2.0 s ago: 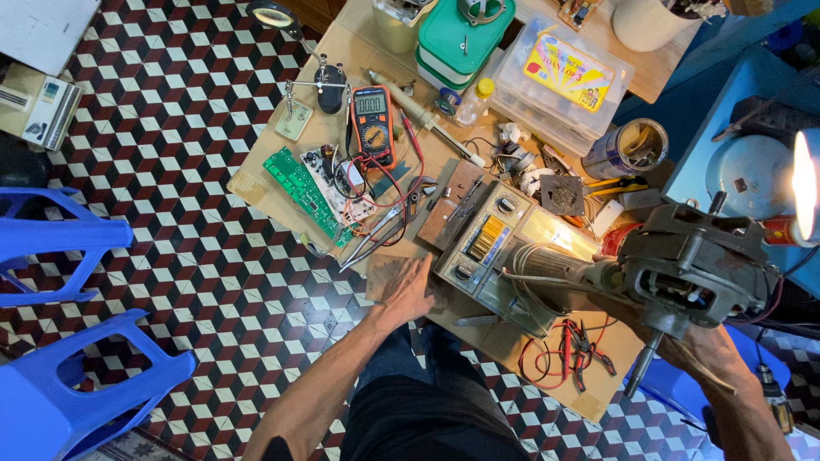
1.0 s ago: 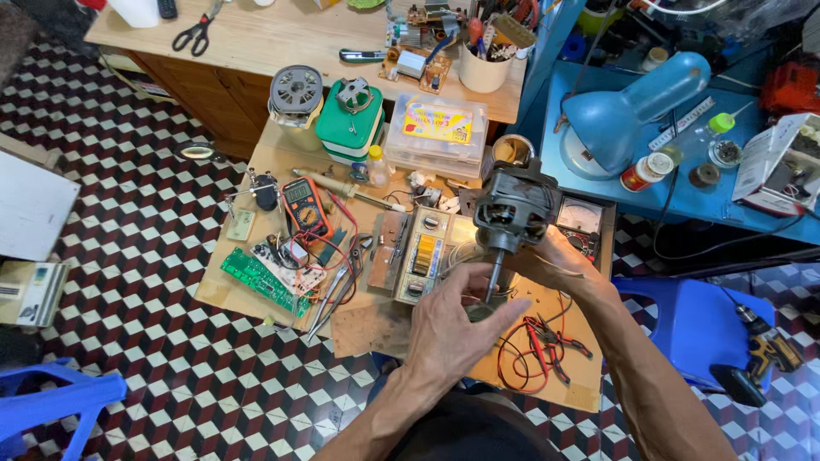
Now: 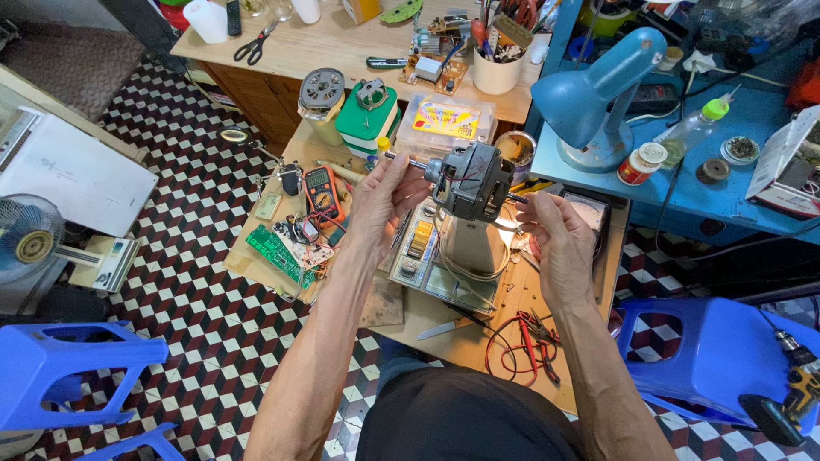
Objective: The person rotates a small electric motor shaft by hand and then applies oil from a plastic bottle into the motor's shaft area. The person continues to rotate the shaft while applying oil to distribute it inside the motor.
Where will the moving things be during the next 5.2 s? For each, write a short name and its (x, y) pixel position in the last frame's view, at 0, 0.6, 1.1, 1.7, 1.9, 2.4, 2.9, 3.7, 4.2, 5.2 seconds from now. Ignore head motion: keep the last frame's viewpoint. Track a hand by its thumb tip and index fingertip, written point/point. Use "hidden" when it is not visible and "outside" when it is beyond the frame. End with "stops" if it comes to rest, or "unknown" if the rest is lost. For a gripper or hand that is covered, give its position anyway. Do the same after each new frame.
bladeless table fan with exposed motor: (466, 228) (461, 225) (455, 224) (462, 223) (457, 225) (453, 223) (433, 219) (427, 213) stops
left hand: (399, 158)/(411, 164) (397, 157)/(401, 164) (394, 157)/(403, 166) (396, 166)/(401, 160) (384, 166)/(399, 164) (389, 151)/(393, 177) (398, 158)/(406, 166) (402, 154)/(415, 163) (400, 155)/(415, 159) (410, 140)/(406, 175)
right hand: (543, 199)/(529, 195) (518, 201)/(512, 198) (513, 199)/(509, 197) (524, 188)/(514, 190) (526, 189)/(515, 190) (541, 214)/(516, 218) (446, 212)/(486, 135) (442, 212)/(492, 133) (439, 213)/(488, 134) (446, 211)/(499, 136)

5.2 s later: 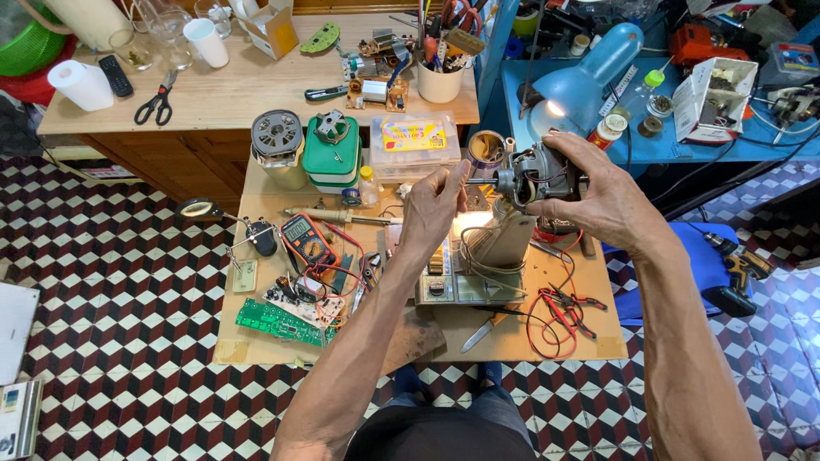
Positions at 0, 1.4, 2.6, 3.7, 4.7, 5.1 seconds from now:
bladeless table fan with exposed motor: (507, 225) (506, 223) (489, 243) (472, 259) (498, 271) (492, 254)
blue desk lamp: (574, 92) (574, 92) (574, 92) (574, 92) (563, 137) hidden
left hand: (466, 166)/(460, 201) (481, 195)/(474, 191) (475, 189)/(475, 180) (469, 218)/(468, 224) (471, 243)/(474, 241) (432, 406)/(441, 393)
right hand: (531, 217)/(550, 139) (533, 211)/(563, 133) (646, 191)/(624, 188) (648, 211)/(625, 220) (557, 99)/(552, 102) (571, 275)/(561, 274)

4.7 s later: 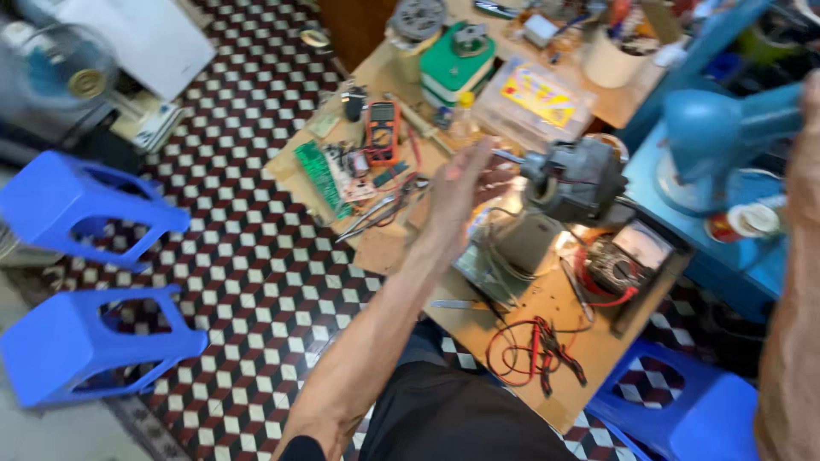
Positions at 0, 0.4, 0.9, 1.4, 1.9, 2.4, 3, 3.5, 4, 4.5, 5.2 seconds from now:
bladeless table fan with exposed motor: (532, 224) (535, 202) stops
long green circuit board: (322, 179) (322, 179) (328, 149) (322, 126) (321, 101) (323, 112) (327, 123) (325, 126) (294, 40) outside (550, 44)
beige circuit board with components: (350, 170) (350, 170) (350, 170) (350, 170) (368, 138) (376, 141) (364, 138) (364, 127) (322, 75) outside (573, 39)
blue desk lamp: (715, 131) hidden hidden hidden hidden hidden hidden hidden outside stops
left hand: (485, 142)/(498, 150) (376, 257)/(393, 258) (341, 162)/(336, 164) (350, 143)/(340, 152) (346, 129)/(336, 136) (339, 136)/(338, 146) (348, 143)/(344, 151) (343, 141)/(343, 152) (319, 80)/(336, 88) outside (565, 66)/(553, 69)
right hand: (766, 80)/(761, 85) (572, 269)/(567, 263) (368, 191)/(377, 188) (389, 143)/(390, 143) (363, 133)/(369, 127) (385, 135)/(383, 138) (367, 134)/(370, 130) (379, 122)/(391, 123) (332, 83)/(349, 67) (438, 47)/(457, 39) (464, 251)/(466, 257)

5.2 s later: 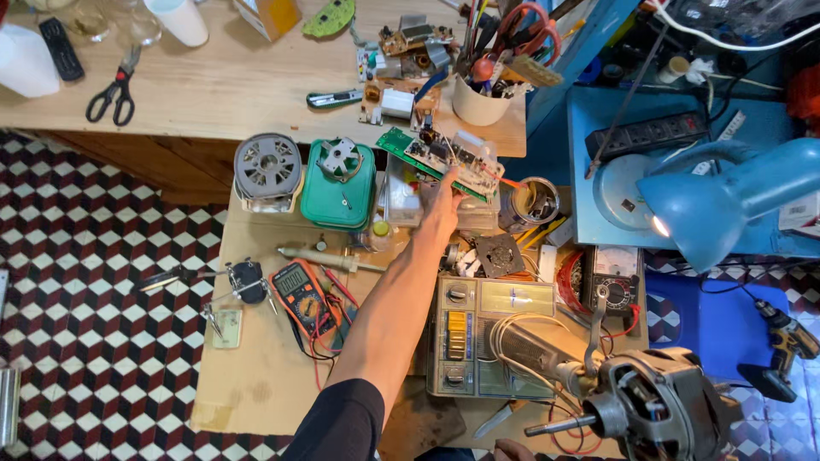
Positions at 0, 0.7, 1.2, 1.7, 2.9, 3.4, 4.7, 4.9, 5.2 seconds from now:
long green circuit board: (429, 166) (415, 218) stops
beige circuit board with components: (455, 159) hidden hidden hidden (484, 147) stops
orange digital multimeter: (305, 298) (305, 298) (305, 298) (305, 298) (296, 312) (288, 244) (316, 221) stops
metal groove-joint pliers: (347, 410) (348, 396) (354, 380) (313, 383) outside outside (255, 393) (261, 373) (247, 381)
flat brown wooden board: (427, 417) (427, 417) (427, 417) (407, 454) outside outside outside outside outside
left hand: (454, 172)/(437, 169) (360, 444)/(335, 428) (361, 434)/(338, 396) (303, 416)/(301, 387) outside outside (271, 428)/(251, 432) (270, 409)/(252, 413) outside/(337, 436)
right hand: (487, 419)/(488, 415) outside/(411, 455) outside (373, 446)/(374, 442) (287, 343)/(314, 299) (264, 266)/(316, 229) outside outside outside

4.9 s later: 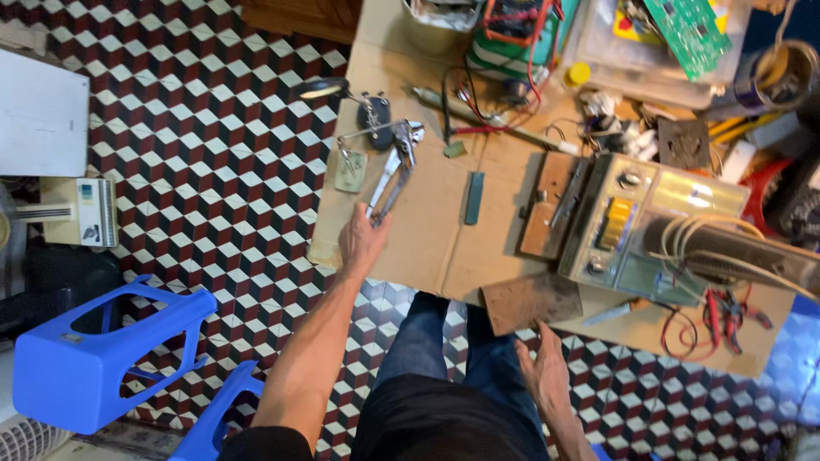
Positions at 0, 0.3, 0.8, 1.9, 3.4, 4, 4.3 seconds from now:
bladeless table fan with exposed motor: (698, 243) (698, 243) (698, 243) (809, 256) (705, 315) (662, 258) (717, 272)
flat brown wooden board: (532, 301) (536, 292) (549, 282) (580, 289) stops
left hand: (389, 215)/(369, 216) (472, 285)/(466, 249) (495, 293)/(520, 253) (599, 224)/(558, 200) outside outside/(814, 180) outside/(786, 181)
right hand: (519, 341)/(544, 319) (545, 320)/(570, 315) (557, 321)/(572, 306) (813, 280)/outside (667, 244)/(653, 239) (636, 253)/(636, 229) (734, 293)/(702, 283)

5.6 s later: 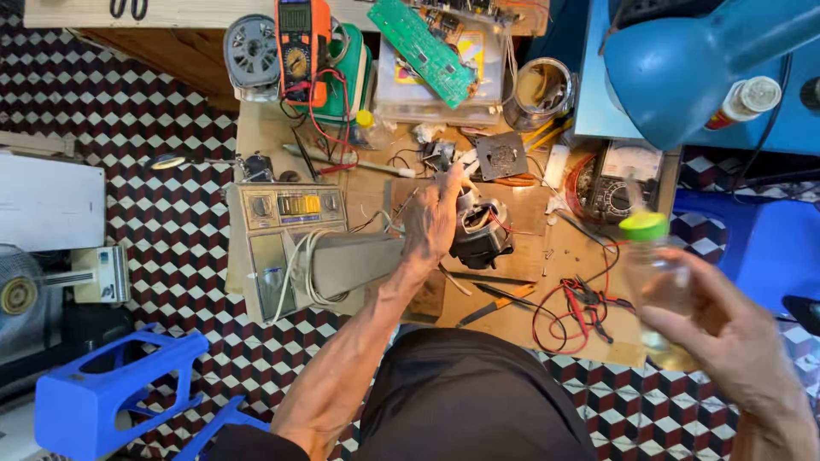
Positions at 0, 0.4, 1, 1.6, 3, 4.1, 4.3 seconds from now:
bladeless table fan with exposed motor: (359, 254) (352, 262) (344, 256) (347, 257) (374, 255) (360, 261) (362, 271)
clear oil bottle with green cap: (660, 292) (590, 260) (559, 244) (556, 244) (565, 243) (592, 267) (636, 255)
left hand: (459, 166)/(472, 179) (451, 179)/(467, 198) (455, 189)/(462, 211) (461, 194)/(466, 220) (450, 184)/(466, 207) (460, 192)/(470, 215) (466, 203)/(473, 220)
right hand: (649, 303)/(662, 255) (585, 287)/(606, 246) (570, 274)/(593, 235) (566, 275)/(590, 236) (551, 266)/(550, 271) (625, 270)/(590, 261) (666, 261)/(638, 238)

